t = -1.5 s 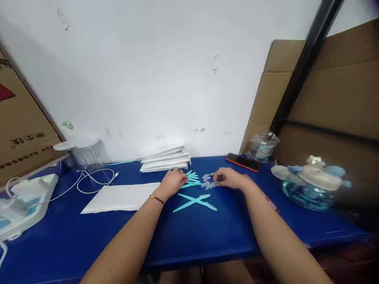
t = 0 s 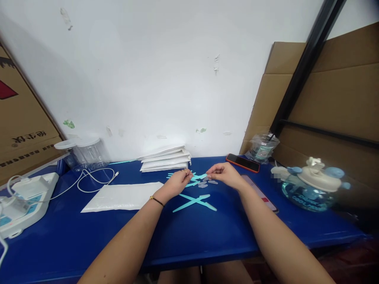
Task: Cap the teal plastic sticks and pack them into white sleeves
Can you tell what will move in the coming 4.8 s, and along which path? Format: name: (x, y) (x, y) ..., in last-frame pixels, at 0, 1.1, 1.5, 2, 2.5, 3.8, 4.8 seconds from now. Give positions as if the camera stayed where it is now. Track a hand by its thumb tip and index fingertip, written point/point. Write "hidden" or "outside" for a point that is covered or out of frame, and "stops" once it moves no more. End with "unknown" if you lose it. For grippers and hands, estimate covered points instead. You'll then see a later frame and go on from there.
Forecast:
left hand: (192, 176)/(191, 181) (189, 176)/(187, 180) (193, 181)/(190, 185) (182, 183)/(181, 181) (185, 181)/(183, 182) (181, 174)/(180, 177) (186, 178)/(186, 182)
right hand: (209, 177)/(207, 175) (209, 168)/(210, 168) (205, 178)/(205, 177) (206, 189)/(208, 188) (210, 176)/(209, 176) (208, 178)/(208, 178) (204, 180)/(204, 181)

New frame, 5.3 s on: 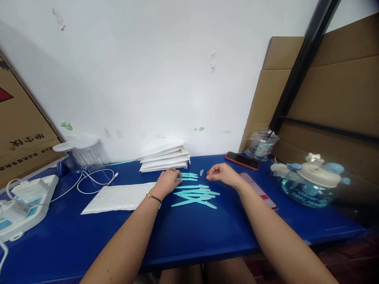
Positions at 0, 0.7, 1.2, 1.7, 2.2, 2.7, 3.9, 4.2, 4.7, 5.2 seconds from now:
left hand: (181, 180)/(181, 179) (185, 177)/(183, 178) (181, 179)/(182, 176) (180, 180)/(179, 180) (182, 177)/(181, 177) (182, 177)/(181, 177) (179, 178)/(179, 178) (181, 177)/(181, 177) (185, 179)/(185, 178) (192, 205)/(193, 186)
right hand: (207, 178)/(210, 177) (203, 173)/(201, 172) (210, 171)/(203, 169) (207, 176)/(202, 175) (207, 180)/(205, 180) (204, 176)/(204, 176) (210, 175)/(209, 178) (207, 176)/(206, 179) (204, 178)/(204, 181) (205, 205)/(199, 189)

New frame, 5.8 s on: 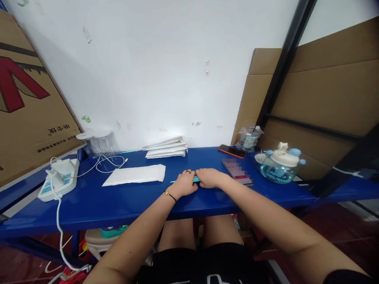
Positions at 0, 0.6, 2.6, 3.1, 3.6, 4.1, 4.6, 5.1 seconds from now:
white padded sleeve: (136, 175) (136, 175) (136, 175) (137, 174) (180, 160) (181, 163) (182, 153) (178, 171)
bunch of teal plastic sticks: (195, 179) (201, 165) (200, 175) (215, 168) (198, 117) (191, 137) hidden hidden
left hand: (195, 184)/(195, 177) (196, 172)/(195, 173) unknown
right hand: (201, 182)/(197, 177) (215, 164)/(219, 172) (195, 170)/(194, 173) (208, 158)/(209, 160) (197, 98)/(193, 109) (181, 141)/(178, 139) (190, 131)/(190, 132) (201, 156)/(194, 152)

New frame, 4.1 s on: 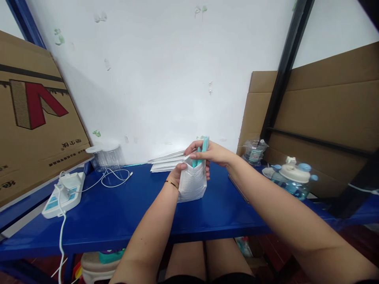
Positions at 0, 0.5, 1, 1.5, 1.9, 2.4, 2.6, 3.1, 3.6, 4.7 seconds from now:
white padded sleeve: (192, 180) (193, 170) (188, 188) (211, 161) (220, 165) stops
white padded sleeve: (167, 155) (167, 155) (167, 155) (167, 155) (166, 152) (172, 143) (194, 156) (193, 160) (200, 156) (179, 170)
bunch of teal plastic sticks: hidden hidden hidden hidden hidden hidden hidden hidden (212, 179) (197, 188)
left hand: (187, 165)/(206, 164) (187, 171)/(196, 163) (196, 173)/(204, 177) (187, 168)/(188, 170) (180, 164)/(181, 164) (187, 167)/(167, 147) (193, 172)/(185, 150) (194, 165)/(199, 160) (195, 162)/(201, 156) (169, 177)/(177, 165)
right hand: (190, 157)/(187, 155) (198, 147)/(198, 147) (210, 172)/(203, 168) (223, 156)/(225, 156) (186, 152)/(184, 150) (185, 137)/(182, 136) (202, 146)/(199, 143) (218, 165)/(211, 164) (214, 169)/(212, 172) (195, 194)/(193, 183)

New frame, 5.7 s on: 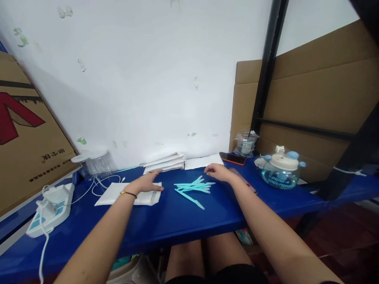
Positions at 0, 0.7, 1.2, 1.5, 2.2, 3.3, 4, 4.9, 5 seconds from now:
white padded sleeve: (130, 178) (131, 192) (147, 183) (146, 183) (135, 192) stops
right hand: (208, 174)/(204, 173) (203, 178)/(201, 179) (197, 172)/(194, 172) (175, 181)/(174, 181) (190, 171)/(190, 172) (202, 178)/(204, 178) (203, 184)/(205, 182) (202, 175)/(202, 173) (200, 178)/(201, 176)

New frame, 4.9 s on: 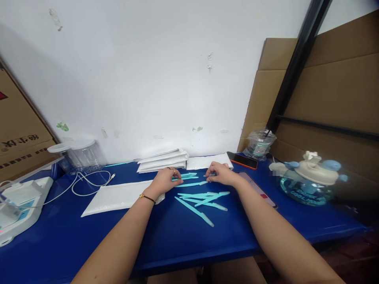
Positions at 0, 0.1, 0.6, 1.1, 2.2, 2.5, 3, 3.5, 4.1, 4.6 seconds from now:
left hand: (182, 181)/(180, 179) (185, 185)/(183, 184) (175, 178)/(172, 177) (194, 183)/(192, 185) (190, 190)/(189, 191) (178, 178)/(177, 180) (189, 193)/(186, 194) (191, 192)/(189, 186) (183, 181)/(181, 181) (194, 194)/(191, 195)
right hand: (207, 179)/(208, 177) (205, 183)/(206, 181) (214, 178)/(216, 175) (216, 190)/(217, 187) (213, 192)/(213, 191) (214, 178)/(215, 178) (206, 195)/(207, 192) (214, 176)/(214, 178) (210, 180)/(210, 181) (209, 172)/(207, 174)

